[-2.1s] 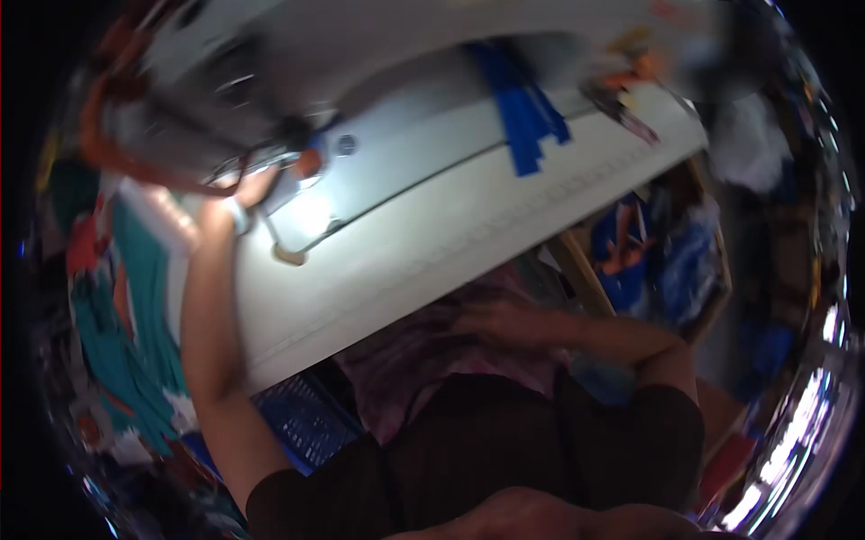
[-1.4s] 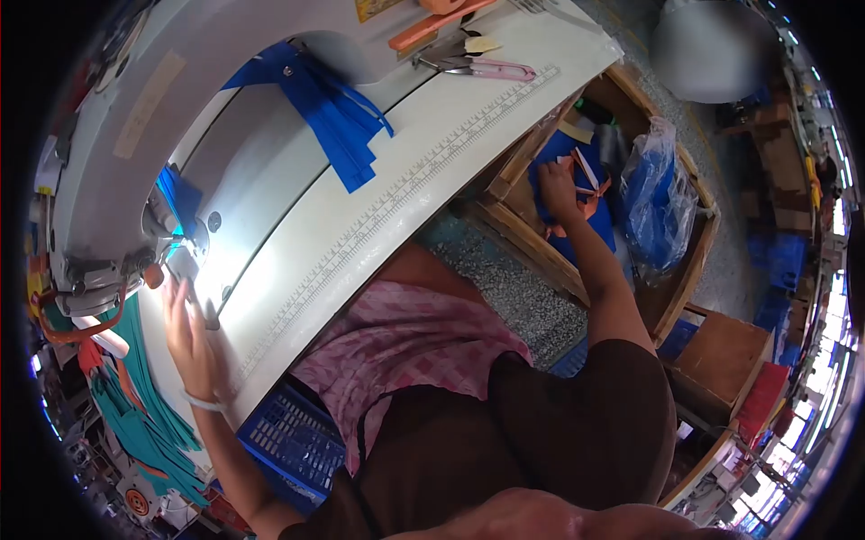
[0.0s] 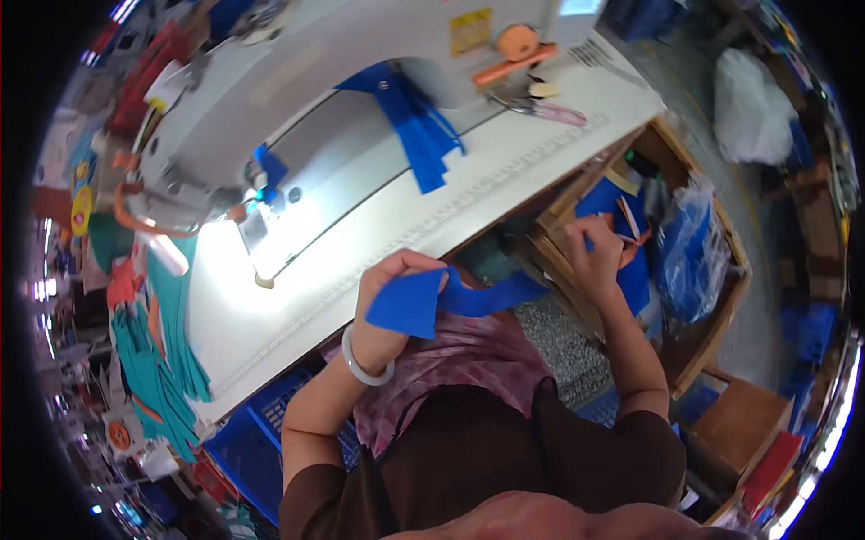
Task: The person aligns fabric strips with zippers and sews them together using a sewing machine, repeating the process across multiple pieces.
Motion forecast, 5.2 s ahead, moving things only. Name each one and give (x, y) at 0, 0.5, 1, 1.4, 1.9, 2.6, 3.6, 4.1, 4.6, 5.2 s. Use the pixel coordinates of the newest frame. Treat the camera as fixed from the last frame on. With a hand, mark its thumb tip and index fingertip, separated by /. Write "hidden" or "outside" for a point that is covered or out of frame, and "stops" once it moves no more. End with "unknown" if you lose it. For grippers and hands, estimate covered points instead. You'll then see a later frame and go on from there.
blue fabric strip: (453, 297) (326, 263) (374, 281) (328, 245) (310, 319) (318, 300) (305, 266) (296, 276) (299, 279) (309, 274)
blue zipper: hidden hidden (326, 151) (335, 290) (328, 345) (325, 313) (306, 290) (301, 292) (307, 295) (306, 284)
teal fabric strip: hidden hidden hidden hidden hidden hidden hidden hidden (172, 299) (227, 275)
left hand: (438, 288)/(441, 269) (316, 247)/(328, 237) (342, 220)/(361, 212) (310, 231)/(330, 228) (311, 329)/(301, 289) (356, 352)/(355, 328) (320, 300)/(293, 261) (304, 302)/(278, 270) (174, 301)/(173, 296) (230, 317)/(229, 310)
right hand: (563, 231)/(563, 226) (397, 113)/(402, 110) (339, 233)/(327, 217) (368, 352)/(347, 338) (335, 279)/(335, 263) (302, 279)/(296, 261) (304, 247)/(285, 230) (293, 265)/(273, 254) (295, 261)/(273, 250) (301, 259)/(279, 248)

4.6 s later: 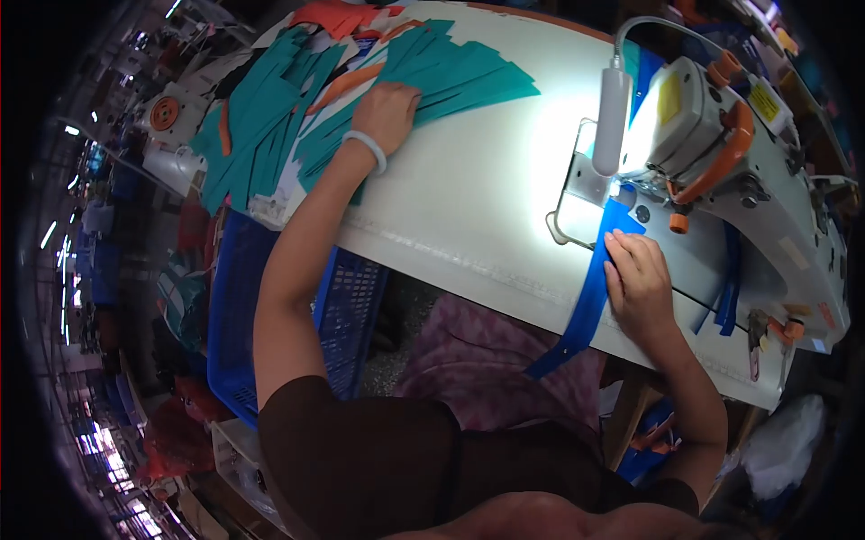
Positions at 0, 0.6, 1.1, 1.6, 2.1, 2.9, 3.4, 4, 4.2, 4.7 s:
blue fabric strip: (600, 281) (606, 285) (606, 297) (607, 296) (607, 295) (609, 282) (606, 282) (606, 270) (598, 284) (599, 306)
blue zipper: (589, 297) (595, 288) (597, 284) (597, 284) (598, 284) (601, 273) (599, 274) (589, 275) (582, 295) (586, 312)
teal fabric strip: (412, 97) (540, 182) (541, 265) (565, 265) (581, 276) (583, 271) (579, 269) (557, 278) (569, 277) (571, 298)
left hand: (414, 102)/(414, 95) (498, 212)/(501, 204) (523, 276)/(563, 248) (563, 260)/(590, 237) (585, 255)/(605, 235) (599, 241)/(610, 217) (594, 238)/(607, 211) (513, 378)/(522, 362) (521, 377)/(525, 360) (561, 360)/(560, 369)
right hand: (611, 266)/(611, 238) (611, 266)/(610, 239) (612, 264)/(614, 236) (611, 264)/(613, 236) (610, 266)/(615, 240) (616, 250)/(625, 222) (616, 245)/(624, 218) (560, 373)/(562, 372) (543, 379)/(541, 384) (565, 398)/(567, 401)

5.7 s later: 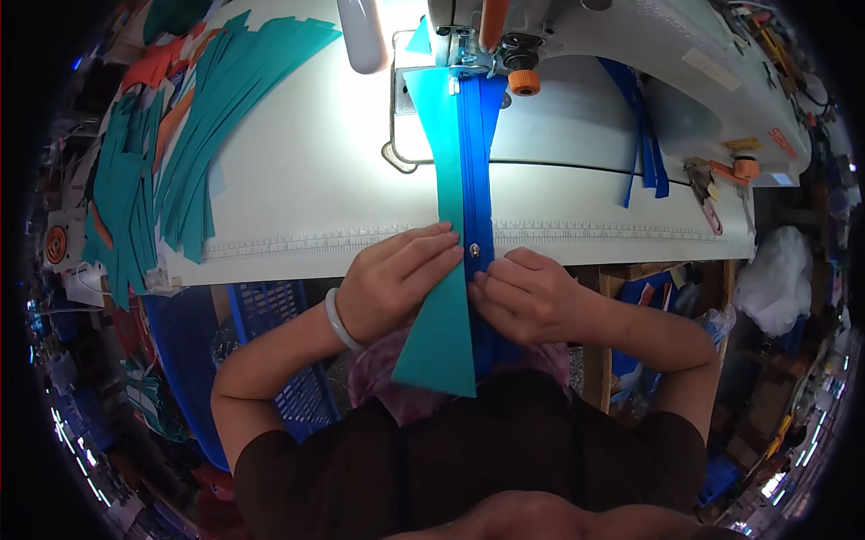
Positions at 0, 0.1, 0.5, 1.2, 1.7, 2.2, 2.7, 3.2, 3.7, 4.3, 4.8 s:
blue fabric strip: (485, 202) (487, 202) (486, 183) (494, 207) (484, 141) (487, 147) (481, 142) (494, 156) (496, 156) (493, 170) (488, 119)
blue zipper: (473, 216) (475, 216) (475, 200) (468, 137) (472, 127) (473, 130) (467, 137) (471, 113) (470, 113) (472, 140) (469, 114)
teal fabric strip: (450, 223) (451, 219) (450, 198) (443, 139) (447, 139) (448, 174) (437, 177) (443, 120) (443, 117) (446, 132) (442, 99)
left hand: (447, 275)/(458, 255) (449, 274)/(460, 258) (456, 253)/(460, 239) (442, 151)/(457, 129) (429, 147)/(444, 124) (462, 109)/(428, 105) (472, 90)/(436, 97) (471, 183)/(475, 183) (470, 187)/(466, 178) (445, 212)/(459, 190) (441, 156)/(449, 136)
right hand: (481, 287)/(483, 293) (481, 287)/(479, 290) (483, 274)/(480, 276) (472, 165)/(463, 158) (480, 182)/(479, 183) (480, 199)/(470, 190) (475, 199)/(462, 194) (490, 174)/(490, 169) (492, 162)/(490, 163) (477, 237)/(471, 230) (476, 168)/(469, 164)

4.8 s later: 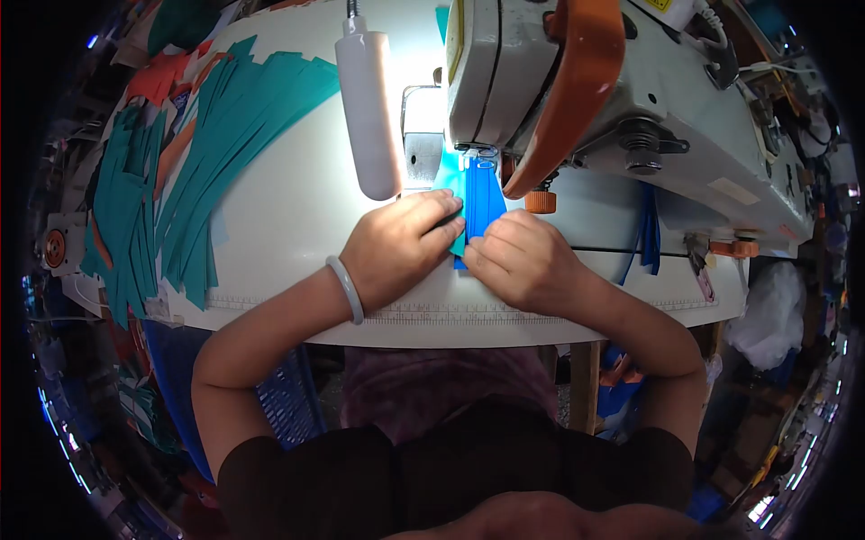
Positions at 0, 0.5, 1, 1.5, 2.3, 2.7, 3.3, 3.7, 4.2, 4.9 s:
blue fabric strip: (496, 205) (494, 196) (494, 199) (499, 174) (487, 168) (445, 138) (519, 120) stops
blue zipper: (477, 196) (475, 194) (475, 196) (475, 178) (478, 167) (500, 144) (534, 112) stops
teal fabric strip: (451, 178) (450, 180) (449, 178) (447, 164) (441, 147) (459, 144) (486, 140) (486, 140) (486, 140) hidden
blue fabric strip: hidden hidden hidden hidden hidden hidden hidden hidden (623, 339) (619, 370)
left hand: (446, 239)/(456, 221) (440, 242)/(445, 235) (442, 248)/(451, 239) (438, 229)/(448, 206) (416, 117)/(430, 100) (400, 125)/(402, 111) (420, 187)/(420, 163) (555, 386)/(575, 378) (617, 355)/(618, 348) (606, 368)/(613, 357)
right hand: (480, 254)/(474, 250) (488, 248)/(487, 237) (477, 261)/(478, 251) (490, 223)/(470, 204) (507, 273)/(498, 269) (513, 392)/(511, 393) (627, 321)/(631, 320) (630, 322)/(632, 321) (604, 353)/(614, 350) (637, 349)/(635, 347)

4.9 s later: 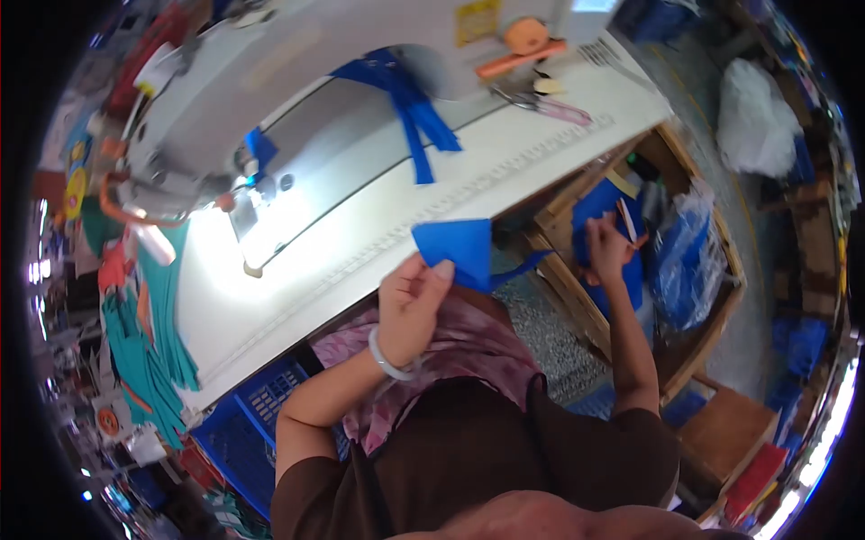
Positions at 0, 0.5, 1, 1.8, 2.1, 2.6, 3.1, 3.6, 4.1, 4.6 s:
blue fabric strip: (470, 263) (331, 250) (312, 264) (324, 254) (329, 243) (312, 279) (306, 258) (300, 253) (296, 264) (295, 264)
blue zipper: hidden hidden (410, 120) (348, 181) (314, 254) (305, 305) (297, 272) (293, 265) (289, 269) (288, 270)
left hand: (443, 270)/(454, 255) (301, 227)/(319, 219) (279, 242)/(296, 234) (285, 227)/(305, 216) (282, 218)/(304, 207) (291, 277)/(280, 231) (296, 296)/(269, 247) (294, 267)/(274, 232) (284, 266)/(268, 244) (170, 279)/(167, 274)
right hand: (588, 230)/(586, 230) (348, 78)/(348, 61) (365, 73)/(366, 62) (318, 139)/(329, 137) (334, 281)/(320, 263) (272, 237)/(280, 222) (267, 223)/(281, 210) (284, 223)/(270, 210) (283, 242)/(261, 235) (281, 243)/(264, 237)

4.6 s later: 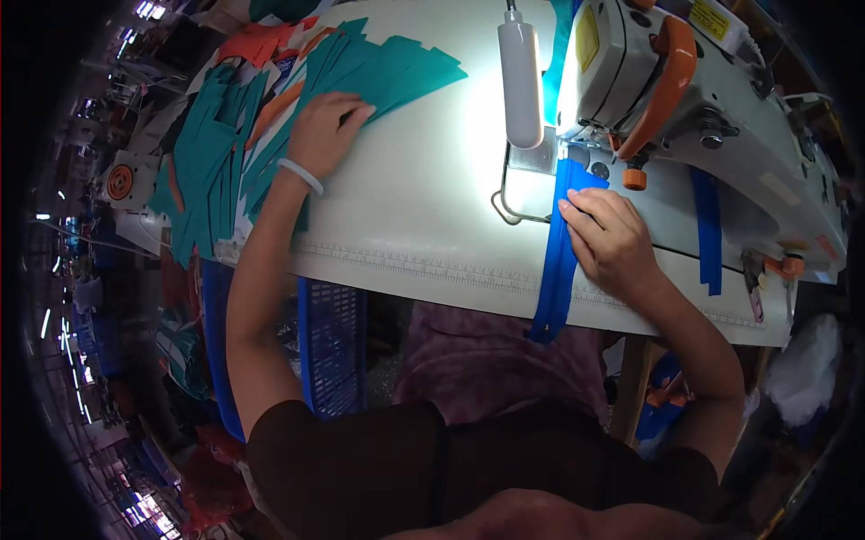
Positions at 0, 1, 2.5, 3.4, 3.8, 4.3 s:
blue fabric strip: (569, 254) (571, 260) (574, 255) (574, 250) (577, 242) (577, 218)
blue zipper: (556, 251) (558, 251) (562, 247) (562, 243) (565, 252) (566, 286)
teal fabric strip: (349, 108) (484, 252) (540, 254) (538, 247) (543, 254) (531, 242)
left hand: (362, 114)/(359, 105) (485, 231)/(505, 193) (540, 215)/(561, 193) (535, 202)/(560, 175) (538, 237)/(559, 215) (523, 357)/(526, 343)
right hand: (573, 225)/(565, 205) (575, 226)/(569, 203) (576, 226)/(575, 199) (577, 211)/(578, 182) (579, 312)/(581, 299) (546, 380)/(551, 389)

